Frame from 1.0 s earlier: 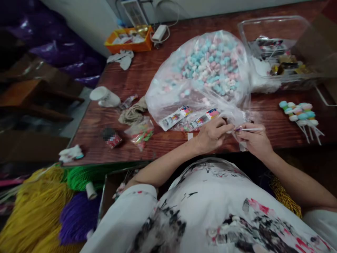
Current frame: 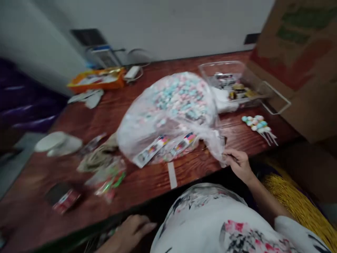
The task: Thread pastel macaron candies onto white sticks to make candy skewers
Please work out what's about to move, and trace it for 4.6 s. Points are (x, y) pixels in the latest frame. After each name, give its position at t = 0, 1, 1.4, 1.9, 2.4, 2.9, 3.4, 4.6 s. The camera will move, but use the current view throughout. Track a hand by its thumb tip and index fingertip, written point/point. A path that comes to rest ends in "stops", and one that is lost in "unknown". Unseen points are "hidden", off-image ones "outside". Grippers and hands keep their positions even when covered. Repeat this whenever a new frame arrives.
left hand: (158, 224)/(149, 237) (213, 148)/(217, 144) (237, 135)/(241, 127) (251, 174)/(251, 176) (258, 186)/(256, 187) (270, 203)/(269, 200) (215, 174)/(213, 175) (181, 177)/(183, 174)

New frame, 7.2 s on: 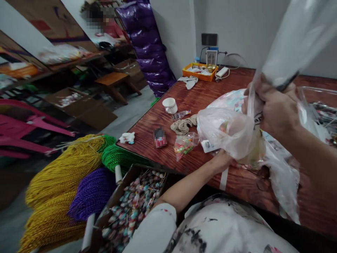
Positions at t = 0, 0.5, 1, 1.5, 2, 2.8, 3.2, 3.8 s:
translucent plastic bag with yellowish contents: (246, 130) (205, 78) (209, 100) stops
right hand: (251, 77)/(259, 82) (213, 39)/(211, 50) (248, 111)/(248, 111) (271, 161)/(264, 156) (289, 189)/(288, 179) (317, 201)/(311, 193) outside (276, 190)/(271, 182)

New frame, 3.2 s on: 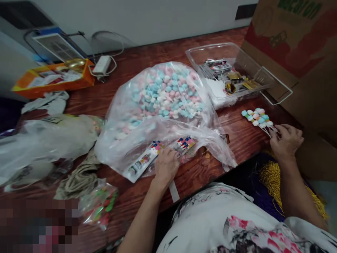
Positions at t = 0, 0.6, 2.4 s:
left hand: (177, 154)/(178, 156) (179, 157)/(179, 158) (186, 178)/(186, 180)
right hand: (272, 131)/(274, 128) (216, 164)/(210, 161) (247, 150)/(252, 155)

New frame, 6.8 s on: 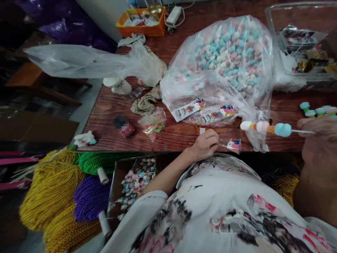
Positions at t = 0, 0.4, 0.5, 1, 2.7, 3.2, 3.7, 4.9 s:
pastel candy skewer: hidden (260, 134) (248, 137) (233, 129) hidden (234, 141) (232, 139) (221, 134)
clear printed candy wrapper: (231, 145) (225, 130) (226, 130) (223, 134) (233, 139) (228, 143) (229, 140) (221, 134)
left hand: (220, 144)/(217, 148) (223, 141)/(212, 139) (224, 141)/(213, 140) (222, 141)/(220, 142) (226, 140)/(222, 141) (242, 157)/(237, 145) (239, 157)/(235, 137) (227, 124)/(227, 128)

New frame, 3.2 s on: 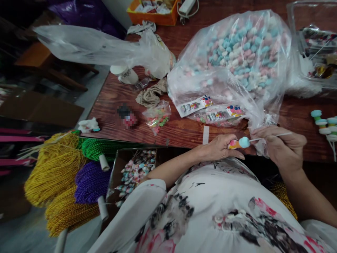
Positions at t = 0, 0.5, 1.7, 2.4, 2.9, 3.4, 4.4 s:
pastel candy skewer: (240, 143) (237, 140) (226, 134) (220, 144) (222, 149) (218, 155) (225, 126)
clear printed candy wrapper: (232, 145) (234, 142) (226, 134) (220, 144) (222, 149) (218, 155) (225, 126)
left hand: (245, 161)/(241, 147) (243, 160)/(240, 139) (234, 125)/(232, 129) (233, 132)/(226, 139) (235, 155)/(223, 157) (233, 150)/(226, 154) (235, 115)/(232, 117)
right hand: (266, 138)/(262, 140) (245, 136)/(242, 139) (242, 129)/(238, 118) (234, 130)/(230, 127) (235, 146)/(235, 150) (235, 152)/(229, 148) (248, 130)/(240, 127)

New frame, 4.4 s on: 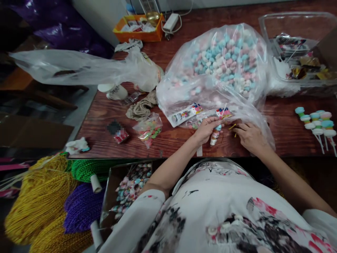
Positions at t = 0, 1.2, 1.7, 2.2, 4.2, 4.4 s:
pastel candy skewer: (216, 132) (208, 152) (215, 150) (212, 151) (207, 172) (207, 171)
clear printed candy wrapper: (216, 132) (208, 152) (215, 150) (212, 151) (206, 172) (206, 170)
gold twist tie: (233, 127) (219, 136) (228, 145) (222, 141) hidden hidden
left hand: (224, 121)/(222, 123) (215, 142)/(215, 141) (225, 140)/(222, 143) (220, 140)/(218, 143) (221, 179)/(220, 171) (219, 181)/(219, 172)
right hand: (240, 133)/(232, 130) (222, 137)/(222, 140) (230, 140)/(228, 137) (226, 142)/(226, 145) (229, 169)/(225, 176) (224, 168)/(222, 173)

